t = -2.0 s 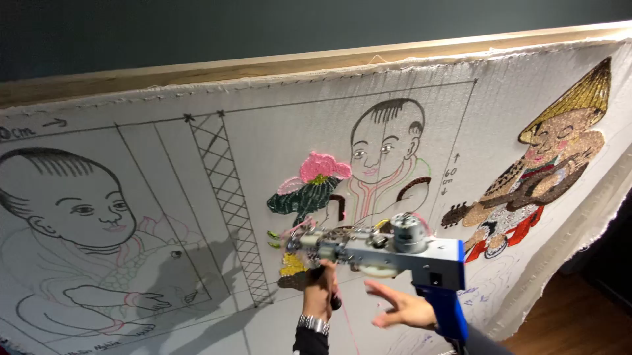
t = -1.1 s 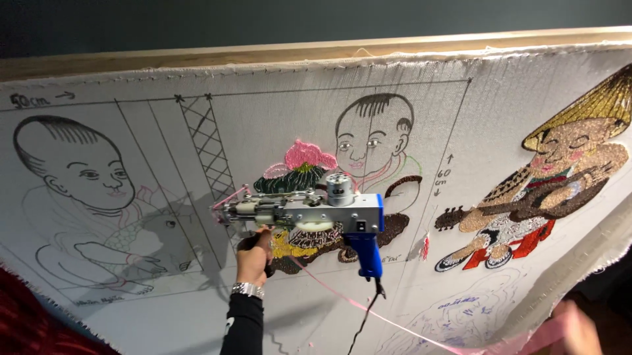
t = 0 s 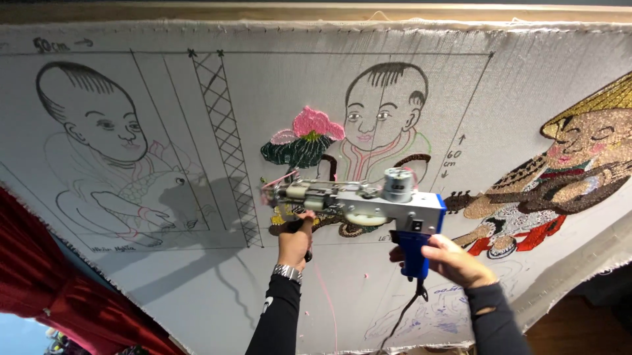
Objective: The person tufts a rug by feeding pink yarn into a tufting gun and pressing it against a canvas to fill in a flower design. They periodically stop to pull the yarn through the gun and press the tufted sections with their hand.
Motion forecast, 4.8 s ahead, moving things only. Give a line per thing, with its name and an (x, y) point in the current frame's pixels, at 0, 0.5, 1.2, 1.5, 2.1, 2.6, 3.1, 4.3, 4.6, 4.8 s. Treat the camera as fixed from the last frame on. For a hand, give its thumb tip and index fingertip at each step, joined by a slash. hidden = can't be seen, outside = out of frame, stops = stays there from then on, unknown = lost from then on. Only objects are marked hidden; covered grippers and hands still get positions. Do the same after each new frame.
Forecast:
blue and silver tufting gun: (370, 205) (416, 227) (426, 210) (430, 204) (419, 197) (416, 200) (405, 197) stops
pink yarn strand: (328, 298) (335, 285) (353, 275) (351, 267) (353, 260) (345, 264) (350, 259) (375, 253) (377, 251) (388, 255)
left hand: (312, 216)/(315, 218) (352, 229)/(344, 237) (376, 201)/(358, 207) (381, 195)/(364, 200) (377, 192)/(364, 196) (373, 189)/(371, 187) (372, 181)/(358, 191) (364, 178)/(351, 187) (347, 169)/(352, 178) (354, 171)/(358, 179)
right hand: (424, 249)/(401, 237) (438, 264)/(426, 264) (436, 256)/(441, 259) (440, 253)/(449, 235) (431, 249)/(441, 229) (424, 244)/(435, 231) (422, 248)/(429, 219) (435, 255)/(430, 223) (427, 253)/(427, 225) (418, 251)/(424, 227)

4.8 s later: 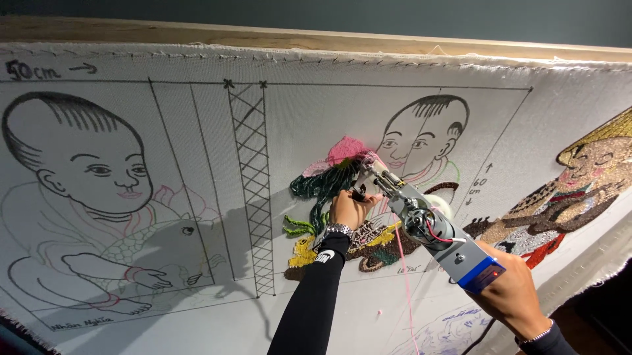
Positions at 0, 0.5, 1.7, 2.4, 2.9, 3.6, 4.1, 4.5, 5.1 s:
blue and silver tufting gun: (425, 219) (424, 219) (480, 231) (469, 224) (434, 214) (423, 219) (422, 221) stops
pink yarn strand: (406, 276) (407, 275) (410, 287) (400, 288) (397, 282) (402, 280) (396, 278) (396, 277) (407, 279)
left hand: (362, 193)/(365, 201) (374, 195)/(370, 204) (414, 221)/(415, 226) (409, 218)/(407, 223) (385, 200)/(381, 205) (388, 203)/(378, 205) (385, 201)/(378, 205) (382, 198)/(377, 202) (373, 210)/(381, 203)
right hand: (462, 275)/(464, 249) (460, 274)/(466, 251) (497, 281)/(496, 264) (486, 270)/(484, 255) (454, 263)/(459, 245) (469, 272)/(468, 245) (457, 276)/(462, 247) stops

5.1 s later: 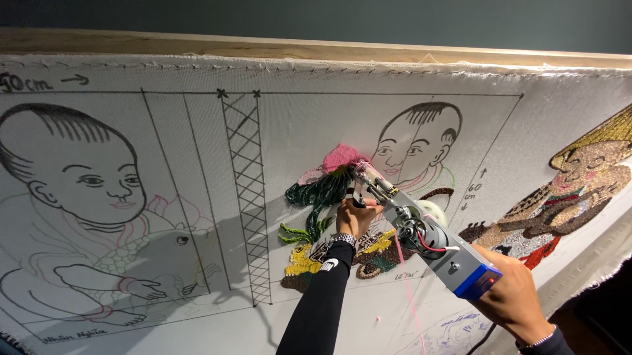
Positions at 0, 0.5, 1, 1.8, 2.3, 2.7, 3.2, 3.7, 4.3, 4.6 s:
blue and silver tufting gun: (418, 227) (421, 230) (479, 238) (498, 246) (509, 245) (510, 245) (509, 245) (507, 245) (501, 246) (500, 246)
pink yarn strand: (407, 283) (432, 292) (414, 282) (434, 279) (452, 281) (448, 284) (449, 286) (449, 290) (442, 288) (444, 289)
left hand: (371, 214)/(379, 207) (371, 210)/(369, 202) (411, 223)/(414, 224) (365, 177)/(362, 180) (382, 192)/(376, 196) (370, 175)/(364, 174) (368, 176)/(363, 177) (370, 174)/(364, 171) (373, 173)/(362, 170) (382, 205)/(372, 206)
right hand: (457, 278)/(460, 250) (462, 279)/(465, 251) (499, 288)/(507, 279) (501, 295)/(494, 283) (512, 293)/(507, 287) (511, 293)/(504, 277) (511, 292)/(503, 277) (509, 294)/(501, 278) stops

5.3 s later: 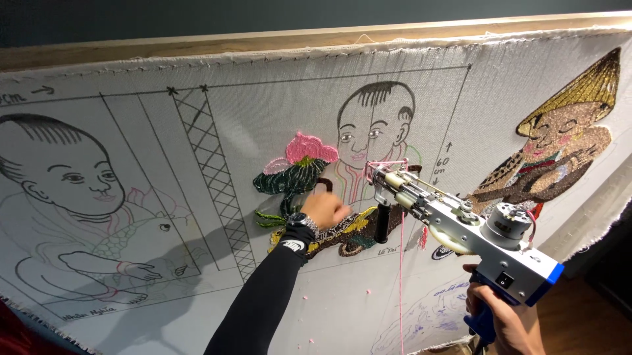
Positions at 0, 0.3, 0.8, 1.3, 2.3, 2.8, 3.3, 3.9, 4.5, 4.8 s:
blue and silver tufting gun: (469, 234) (465, 234) (469, 244) (459, 234) (444, 233) (430, 218) (429, 212) (396, 195) (383, 202) (388, 206)
pink yarn strand: (401, 276) (400, 281) (396, 284) (388, 289) (378, 290) (376, 284) (369, 281) (371, 278) (387, 277) (397, 276)
left hand: (346, 202)/(336, 202) (336, 207)/(325, 210) (326, 222)/(327, 223) (388, 231)/(385, 226) (380, 231)/(378, 233) (373, 213)/(366, 211) (371, 210)/(360, 208) (361, 199)/(352, 200) (356, 198)/(341, 199) (354, 202)/(352, 198)
right hand: (474, 287)/(469, 270) (474, 287)/(469, 271) (480, 299)/(474, 281) (476, 291)/(471, 296) (458, 290)/(451, 275) (437, 271)/(437, 258) (439, 264)/(442, 257) (410, 248)/(417, 236) (420, 248)/(416, 222) (415, 251)/(416, 226)

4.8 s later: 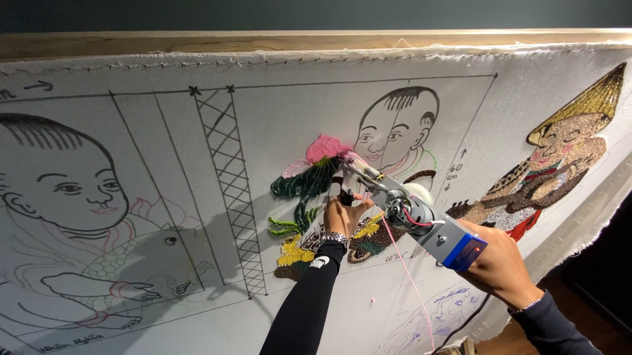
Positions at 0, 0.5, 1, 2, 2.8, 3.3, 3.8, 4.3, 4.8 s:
blue and silver tufting gun: (407, 210) (406, 210) (408, 214) (458, 220) (459, 217) (448, 210) (413, 208) (409, 213) (411, 213)
pink yarn strand: (411, 279) (397, 278) (400, 278) (374, 283) (374, 285) (372, 286) (358, 281) (366, 278) (360, 278)
left hand: (366, 207)/(363, 203) (354, 207)/(361, 195) (369, 205)/(355, 207) (390, 210)/(392, 215) (392, 212)/(394, 215) (389, 213)/(389, 215) (373, 203)/(370, 198) (369, 200)/(363, 197) (370, 199)/(362, 193)
right hand: (447, 254)/(447, 229) (447, 255)/(445, 228) (445, 261)/(446, 231) (485, 268)/(491, 245) (478, 266)/(474, 249) (470, 257)/(465, 245) (447, 255)/(451, 233) (445, 257)/(449, 229) (449, 253)/(450, 226)

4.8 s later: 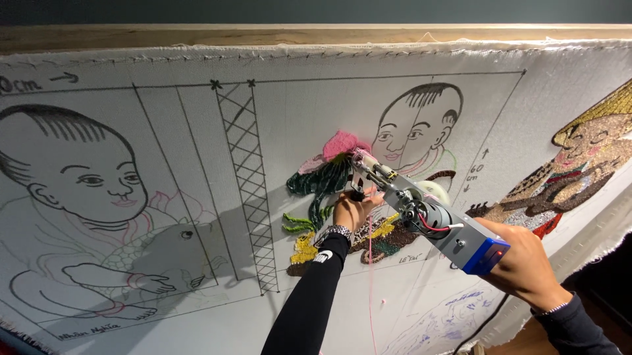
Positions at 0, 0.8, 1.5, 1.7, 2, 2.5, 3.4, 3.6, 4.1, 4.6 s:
blue and silver tufting gun: (425, 213) (458, 223) (408, 237) (367, 245) (330, 256) (329, 260) (336, 269) (340, 273) (343, 273) (375, 253)
pink yarn strand: (370, 276) (380, 281) (357, 309) (325, 313) (253, 267) (249, 272) (254, 278) (257, 277) (262, 275) (289, 241)
left hand: (382, 197)/(374, 191) (393, 206)/(395, 205) (346, 246)/(349, 244) (312, 262)/(317, 264) (290, 285)/(295, 287) (287, 287)/(294, 295) (293, 296)/(298, 307) (295, 297)/(297, 306) (299, 296)/(302, 307) (323, 271)/(322, 268)
right hand: (464, 255)/(466, 228) (495, 270)/(493, 252) (487, 263)/(445, 248) (444, 185)/(412, 191) (359, 175)/(365, 174) (365, 189)/(374, 188) (362, 170)/(369, 167) (365, 169)/(371, 167) (376, 185)/(376, 183) (427, 237)/(417, 224)

